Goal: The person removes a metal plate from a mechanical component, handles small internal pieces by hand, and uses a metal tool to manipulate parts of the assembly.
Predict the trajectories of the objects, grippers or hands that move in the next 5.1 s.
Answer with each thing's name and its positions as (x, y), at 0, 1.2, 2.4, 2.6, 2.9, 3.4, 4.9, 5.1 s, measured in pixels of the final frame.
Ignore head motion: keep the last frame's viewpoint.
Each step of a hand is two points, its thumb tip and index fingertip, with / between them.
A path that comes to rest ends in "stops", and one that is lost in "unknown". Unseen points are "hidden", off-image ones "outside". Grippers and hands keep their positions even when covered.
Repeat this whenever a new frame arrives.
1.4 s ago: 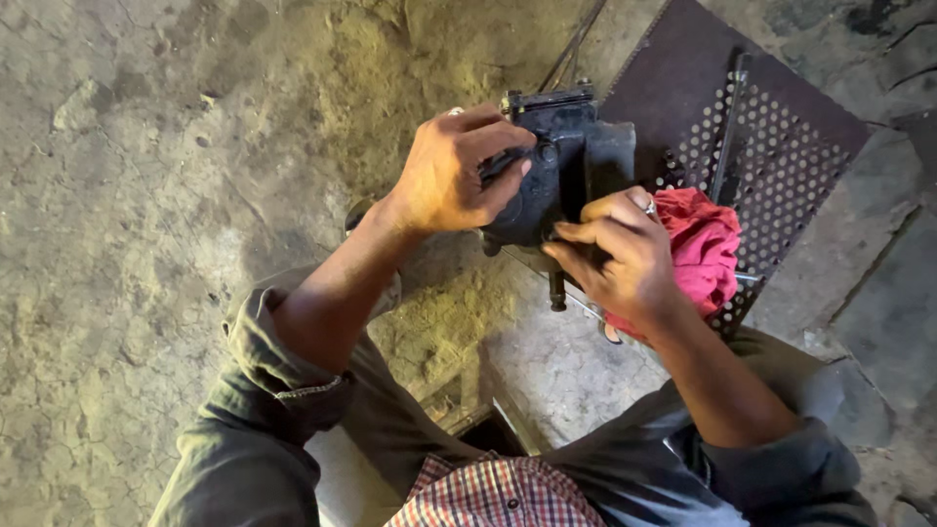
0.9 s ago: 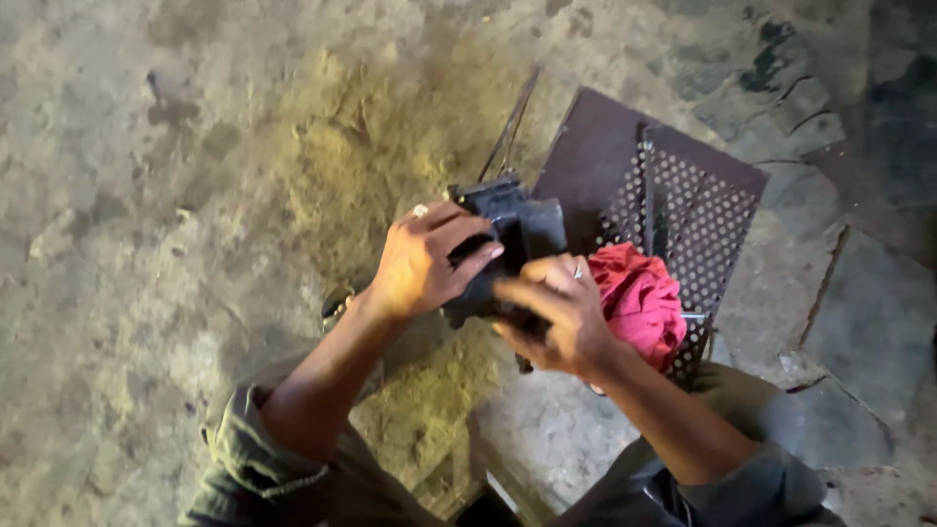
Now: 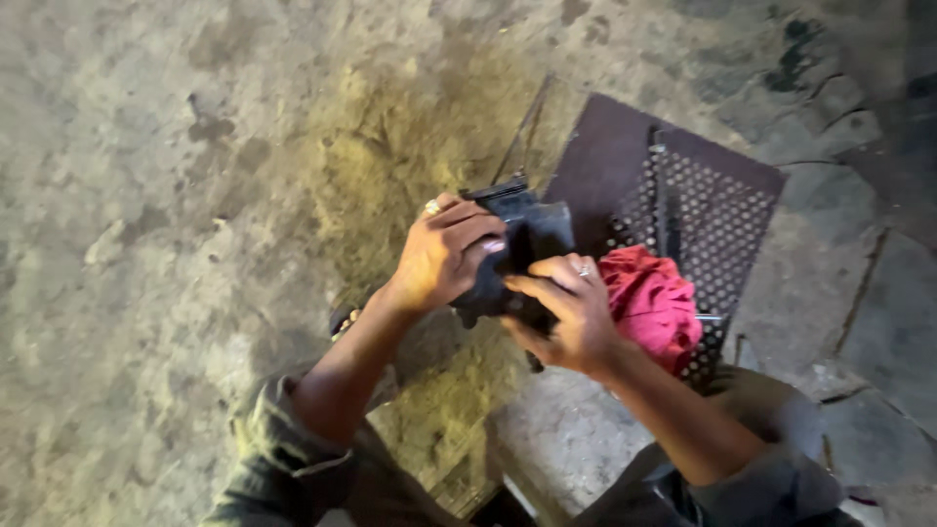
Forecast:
dark bolt: hidden hidden hidden hidden hidden hidden (480, 248) (441, 257)
left hand: (493, 247)/(499, 230) (504, 248)/(491, 231) (461, 199)/(461, 208) (462, 199)/(462, 209) (463, 201)/(463, 211) (468, 210)/(465, 213) (494, 252)/(502, 236) (449, 268)/(455, 248)
right hand: (509, 319)/(516, 286) (510, 325)/(514, 292) (505, 312)/(523, 300) (511, 311)/(522, 299) (517, 322)/(540, 301) (610, 238)/(632, 222) (578, 271)/(589, 233) (596, 253)/(605, 229)

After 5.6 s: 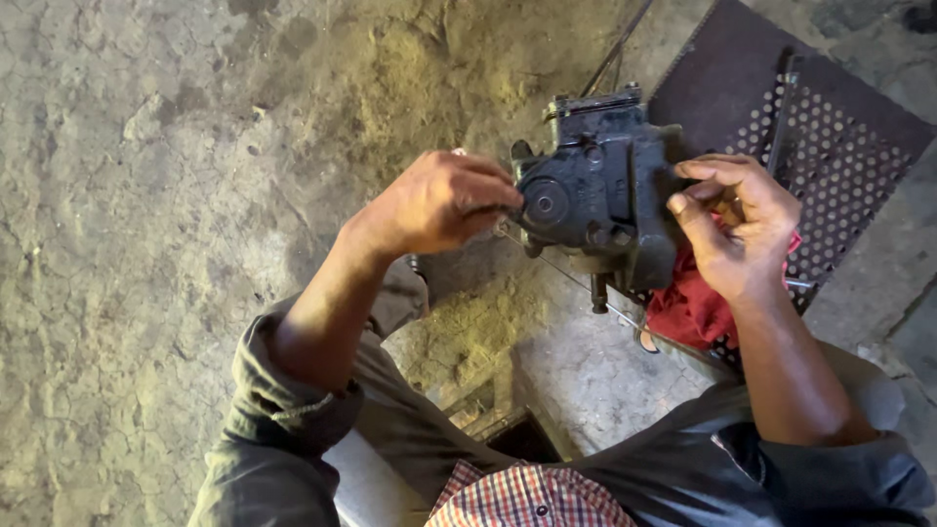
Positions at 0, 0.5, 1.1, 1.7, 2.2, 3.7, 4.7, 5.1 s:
dark bolt: (599, 234) (599, 234) (599, 234) (599, 234) (599, 234) (585, 213) (588, 210) (591, 205)
dark bolt: (514, 208) (515, 210) (511, 207) (512, 209) (511, 208) (501, 183) stops
left hand: (511, 211)/(526, 203) (510, 224)/(520, 198) (513, 225)/(501, 198) (505, 227)/(520, 200) (509, 229)/(506, 195) (507, 201)/(499, 168) stops
right hand: (678, 195)/(695, 178) (672, 200)/(684, 178) (667, 203)/(678, 179) (668, 203)/(677, 179) (666, 205)/(676, 180) (578, 222)/(591, 204) stops

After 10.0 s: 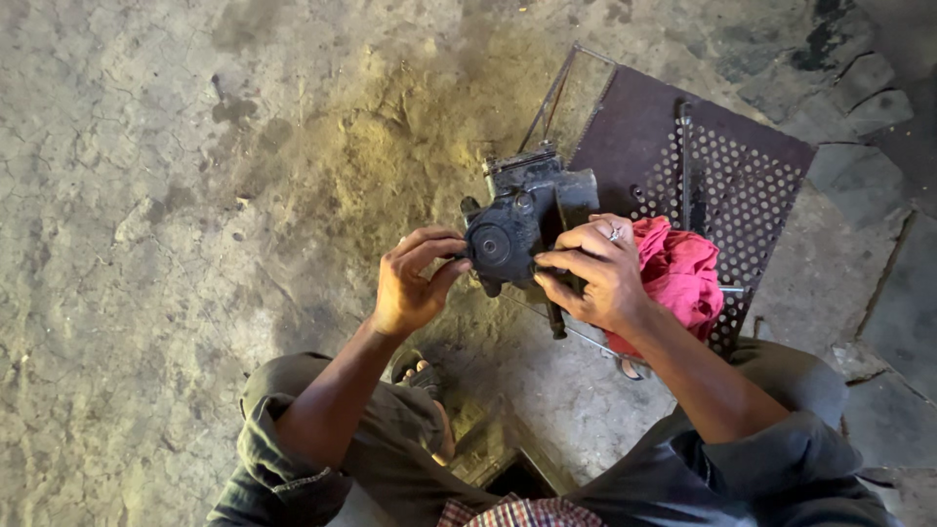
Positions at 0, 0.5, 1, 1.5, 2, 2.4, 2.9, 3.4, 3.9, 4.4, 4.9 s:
flat metal strip: (698, 209) (698, 209) (698, 209) (698, 209) (754, 181) (538, 247) (503, 248) (456, 275) (438, 261) (439, 256) (437, 271)
red cloth rag: (674, 283) (674, 283) (669, 300) (638, 316) stops
left hand: (470, 263)/(462, 244) (474, 274)/(458, 243) (464, 261)/(464, 234) (459, 249)/(460, 230) (458, 247)/(459, 230) (473, 253)/(484, 234) (474, 271)/(487, 236) (493, 257)/(483, 236) (496, 246)/(474, 249) (468, 248)/(481, 228) (476, 253)/(497, 243)
right hand: (538, 275)/(544, 262) (549, 275)/(553, 257) (664, 277)/(666, 259) (688, 225)/(717, 217) (754, 180)/(766, 168) (530, 234)/(564, 205) (508, 234)/(537, 213) (483, 255)/(488, 247) (477, 231)/(512, 213) (477, 240)/(481, 219) (500, 253)/(479, 245)

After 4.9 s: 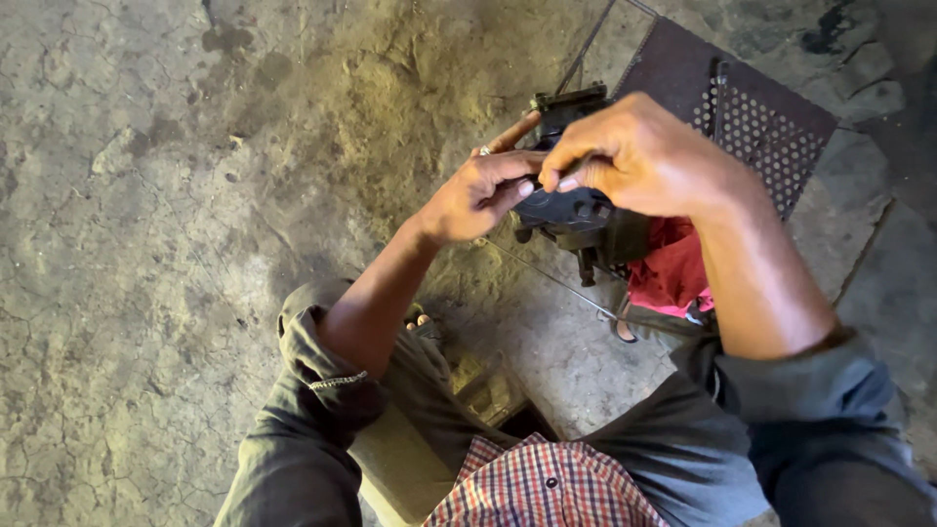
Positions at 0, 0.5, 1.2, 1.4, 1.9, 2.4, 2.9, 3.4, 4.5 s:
flat metal strip: (549, 170) (556, 167) (591, 163) (560, 161) (541, 174) (554, 167) (560, 165) (593, 161) (571, 154)
left hand: (530, 187)/(557, 175) (545, 192)/(534, 176) (505, 181)/(524, 164) (527, 168)/(545, 149) (537, 180)/(547, 180) (532, 189)/(552, 171) (544, 190)/(526, 182) (515, 195)/(522, 164) (539, 183)/(528, 172)
right hand: (567, 181)/(547, 171) (569, 207)/(557, 146) (574, 168)/(580, 152) (571, 178)/(562, 162) (558, 193)/(539, 172) (583, 158)/(554, 152) (575, 170)/(578, 132) (555, 169)/(572, 134) (559, 168)/(573, 117)

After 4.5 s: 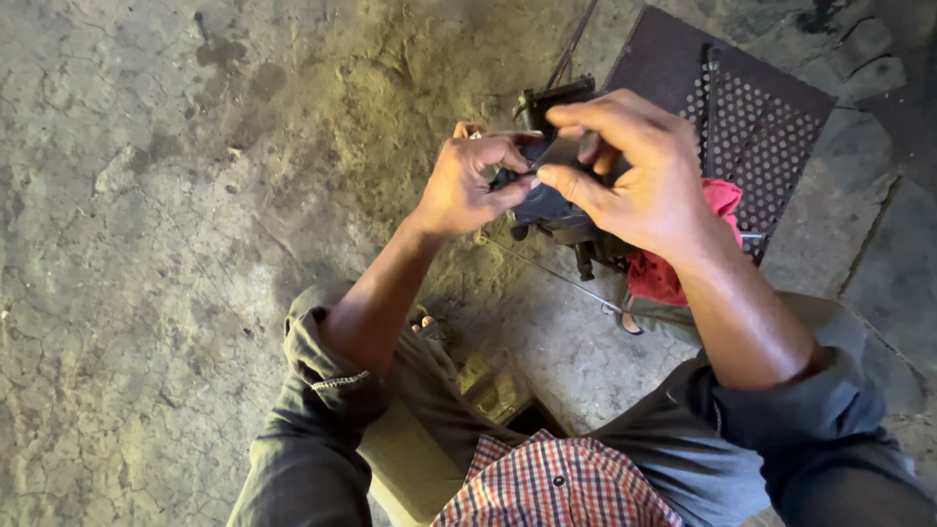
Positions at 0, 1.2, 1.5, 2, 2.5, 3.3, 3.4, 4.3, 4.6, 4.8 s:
flat metal strip: (558, 154) (545, 175) (530, 145) (580, 158) (533, 171) (563, 175) (564, 165) (548, 172) (544, 157) (570, 166)
left hand: (530, 184)/(519, 173) (543, 186)/(539, 181) (532, 179)/(513, 177) (525, 172)/(538, 153) (525, 171)/(540, 155) (547, 188)/(527, 183) (541, 190)/(526, 172) (541, 191)/(549, 168) (545, 181)/(523, 177) (541, 197)/(526, 177)
right hand: (547, 168)/(559, 116) (550, 197)/(514, 164) (547, 187)/(570, 141) (551, 165)/(564, 149) (552, 187)/(529, 184) (528, 183)/(564, 147) (534, 170)/(567, 150) (553, 198)/(527, 146) (533, 199)/(555, 148) (529, 168)/(567, 156)

